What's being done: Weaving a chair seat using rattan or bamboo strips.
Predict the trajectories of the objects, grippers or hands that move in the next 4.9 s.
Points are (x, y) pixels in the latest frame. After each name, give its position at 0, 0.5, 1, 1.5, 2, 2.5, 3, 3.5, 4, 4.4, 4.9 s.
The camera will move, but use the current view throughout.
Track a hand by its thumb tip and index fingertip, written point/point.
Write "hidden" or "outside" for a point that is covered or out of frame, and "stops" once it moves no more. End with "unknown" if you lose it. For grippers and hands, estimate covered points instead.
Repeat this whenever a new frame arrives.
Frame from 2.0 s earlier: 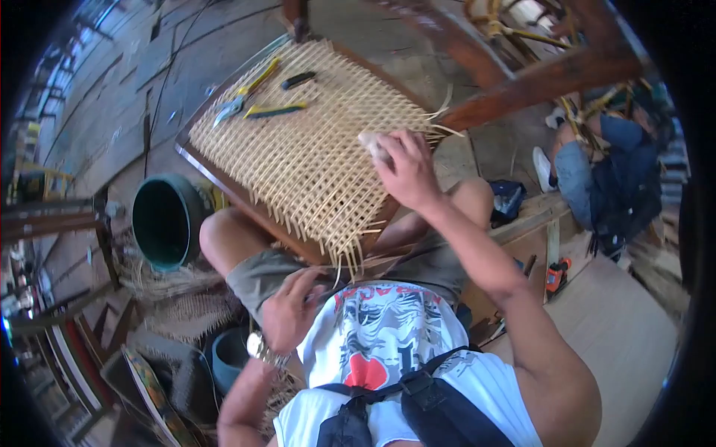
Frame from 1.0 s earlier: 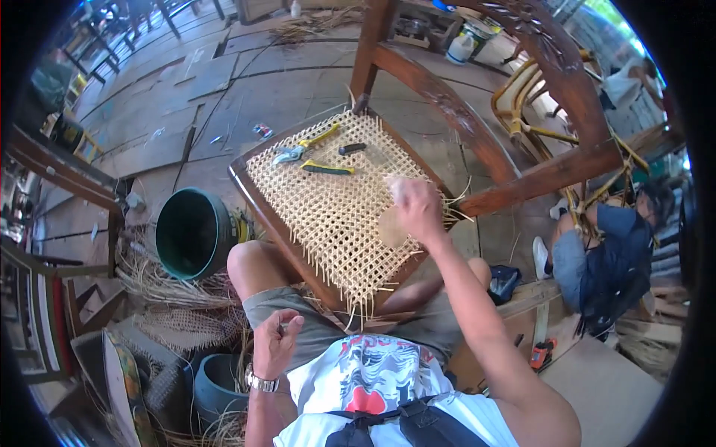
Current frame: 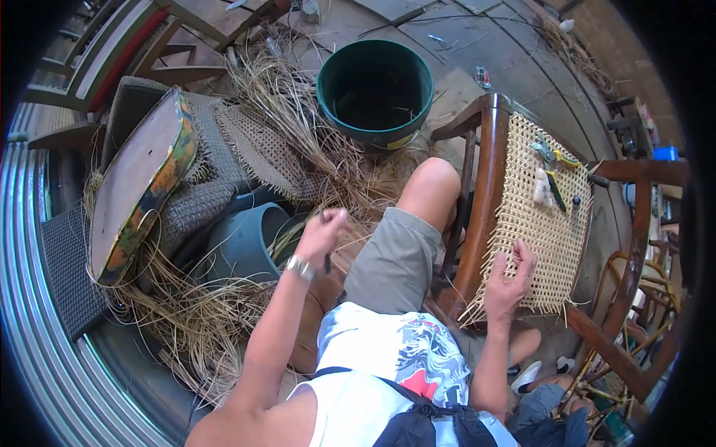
tied bundle of rattan strips: (313, 140) (313, 140) (313, 140) (313, 140) (313, 140) (313, 140) (313, 140) (313, 140) (315, 135) (284, 103) (288, 156)
flat steel knife blade: (327, 240) hidden hidden hidden (363, 65) hidden hidden hidden hidden hidden hidden
left hand: (341, 214)/(346, 221) (351, 182)/(336, 195) (327, 179)/(325, 184) (389, 108)/(382, 106) (370, 71)/(364, 81) (272, 46)/(250, 57) (332, 164)/(325, 171) (282, 122)/(271, 122) (356, 175)/(341, 179) (278, 94)/(274, 93) (290, 125)/(290, 127)
right hand: (501, 254)/(518, 241) (473, 260)/(497, 243) (471, 262)/(493, 243) (469, 265)/(492, 246) (470, 263)/(492, 245) (475, 258)/(493, 241) (472, 257)/(493, 240) (476, 254)/(493, 238) (476, 256)/(494, 240) (476, 254)/(494, 238) (394, 249)/(408, 221)

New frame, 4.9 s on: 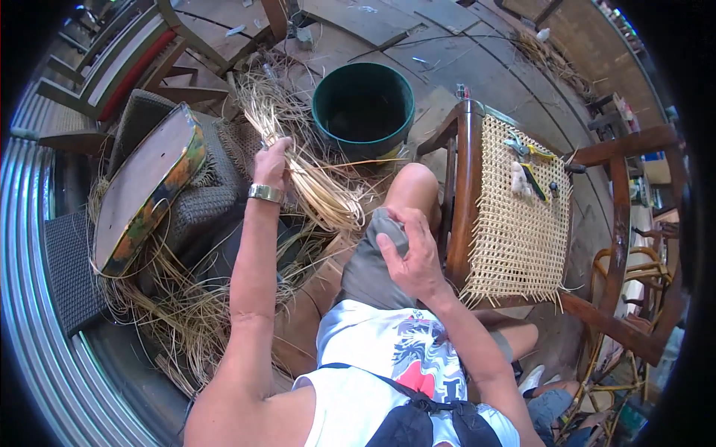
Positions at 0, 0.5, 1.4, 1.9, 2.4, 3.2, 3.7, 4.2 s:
tied bundle of rattan strips: (289, 159) (299, 158) (282, 183) (293, 186) (323, 179) stops
long single rattan strip: hidden (368, 216) (396, 240) (404, 303) (474, 315) (508, 290) (498, 260) (486, 333)
flat steel knife blade: hidden hidden hidden hidden (445, 283) (305, 110) hidden hidden
left hand: (288, 138)/(289, 140) (305, 144)/(305, 147) (284, 168)/(285, 174) (297, 174)/(264, 187) (457, 304)/(454, 301) (314, 135)/(304, 132) (228, 9)/(214, 5) (494, 345)/(518, 318)
right hand: (384, 236)/(394, 208) (359, 201)/(361, 198) (433, 270)/(430, 270) (551, 384)/(552, 388) (488, 325)/(484, 319) (562, 359)/(561, 362) (554, 383)/(551, 389) (491, 352)/(488, 348)

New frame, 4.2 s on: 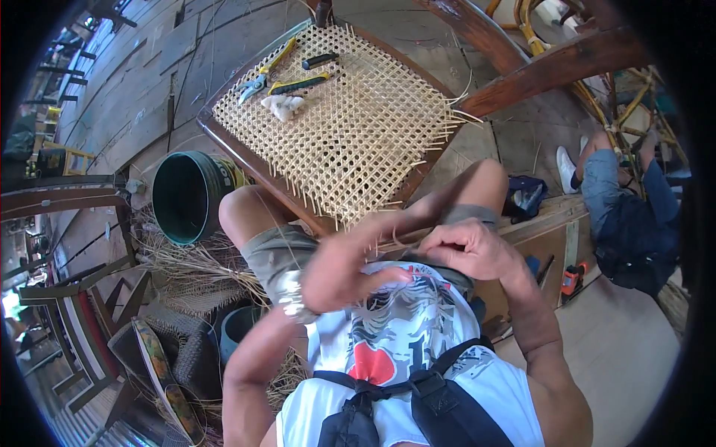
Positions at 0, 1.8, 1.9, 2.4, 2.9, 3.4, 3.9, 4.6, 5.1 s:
long single rattan strip: (408, 248) (437, 198) (424, 193) (402, 200) (346, 164) (220, 223) (203, 215) (199, 239) (242, 219)
blue sponge: (533, 265) (533, 265) (533, 265) (536, 255) (247, 148) (138, 221) (163, 233) (168, 248) (149, 243)
left hand: (406, 268)/(402, 218) (453, 220)/(459, 225) (442, 207)/(449, 215) (370, 173)/(377, 180) (241, 139)/(252, 131) (141, 208)/(142, 207) (158, 238)/(161, 230) (164, 234)/(177, 236) (144, 227)/(155, 229)
right hand: (435, 257)/(428, 256) (483, 262)/(480, 255) (493, 257)/(490, 252) (530, 255)/(546, 243) (289, 147)/(258, 113) (203, 238)/(205, 227) (216, 223)/(218, 224) (200, 247)/(203, 241) (592, 195)/(596, 200)

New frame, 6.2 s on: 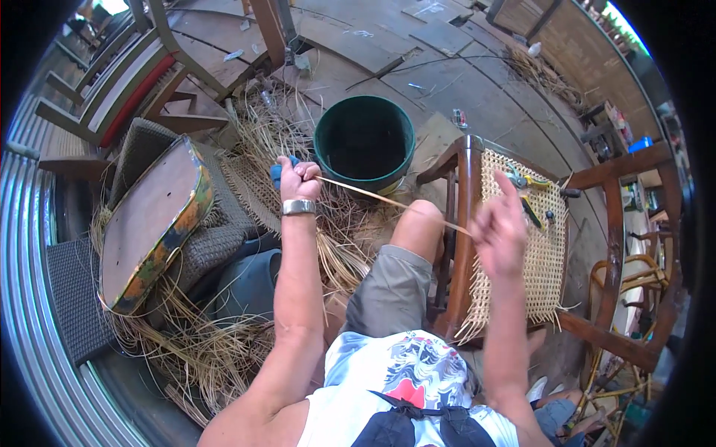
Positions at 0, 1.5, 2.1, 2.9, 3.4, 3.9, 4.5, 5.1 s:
long single rattan strip: (392, 201) (376, 202) (388, 209) (404, 220) (375, 265) (397, 239) (517, 415) (509, 379)
blue sponge: (282, 172) (268, 176) (338, 157) (258, 144) (280, 155) (280, 155) (341, 139) (276, 203)
left hand: (276, 157)/(293, 166) (258, 165)/(277, 174) (325, 145)/(358, 144) (250, 125)/(267, 144) (269, 135)/(290, 154) (268, 138)/(291, 151) (355, 128)/(348, 136) (299, 195)/(285, 199)
right hand: (493, 202)/(494, 174) (490, 194)/(470, 190) (400, 123)/(399, 121) (585, 360)/(581, 363) (527, 289)/(531, 267) (478, 300)/(480, 307) (539, 422)/(533, 426) (511, 379)/(509, 376)

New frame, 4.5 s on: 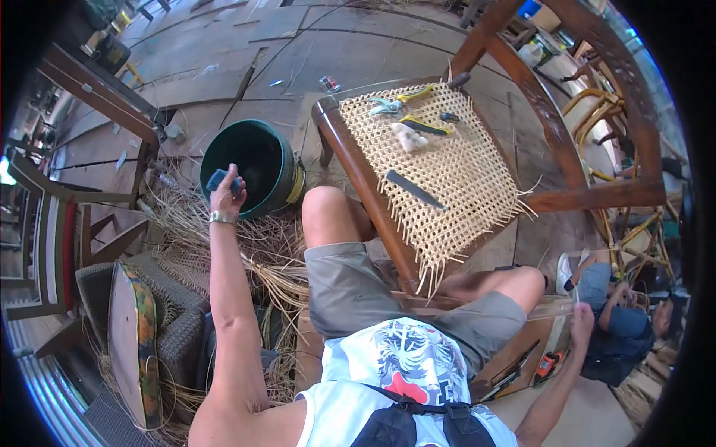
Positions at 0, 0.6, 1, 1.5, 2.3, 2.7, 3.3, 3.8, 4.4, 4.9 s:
long single rattan strip: (554, 311) (520, 288) (532, 287) (530, 289) (528, 293) (501, 275) (508, 306) hidden hidden (530, 277)
blue sponge: (224, 182) (205, 271) (237, 267) (248, 201) (266, 302) (265, 206) (529, 265) (529, 278) (469, 235) (450, 88)
left hand: (228, 165)/(229, 175) (217, 253)/(211, 263) (245, 259)/(230, 259) (257, 201)/(234, 201) (273, 303)/(256, 301) (259, 228)/(247, 205) (529, 270)/(526, 253) (493, 286)/(494, 258) (474, 238)/(470, 231) (447, 93)/(444, 71)
right hand: (579, 306)/(576, 312) (522, 287)/(517, 285) (537, 286)/(533, 285) (533, 268)/(530, 266) (531, 275)/(528, 272) (509, 276)/(505, 271) (507, 299)/(510, 276) (543, 286)/(543, 277) (483, 266)/(486, 245) (534, 284)/(530, 283)

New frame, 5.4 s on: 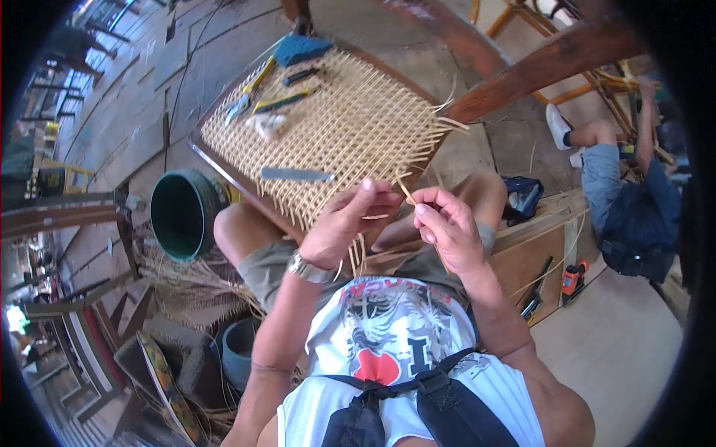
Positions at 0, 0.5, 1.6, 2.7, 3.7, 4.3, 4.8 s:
long single rattan strip: (412, 201) (377, 199) (393, 231) (328, 205) (333, 199) (336, 206) (319, 202)
left hand: (363, 179)/(384, 189) (301, 189)/(320, 192) (340, 231)/(330, 197) (155, 172)/(145, 181) (293, 184)/(302, 185) (282, 180)/(289, 179) (239, 172)/(247, 169)
right hand: (420, 207)/(413, 201) (415, 216)/(409, 216) (429, 241)/(427, 242) (461, 239)/(464, 244) (374, 215)/(372, 220) (387, 231)/(379, 231) (400, 234)/(394, 236)

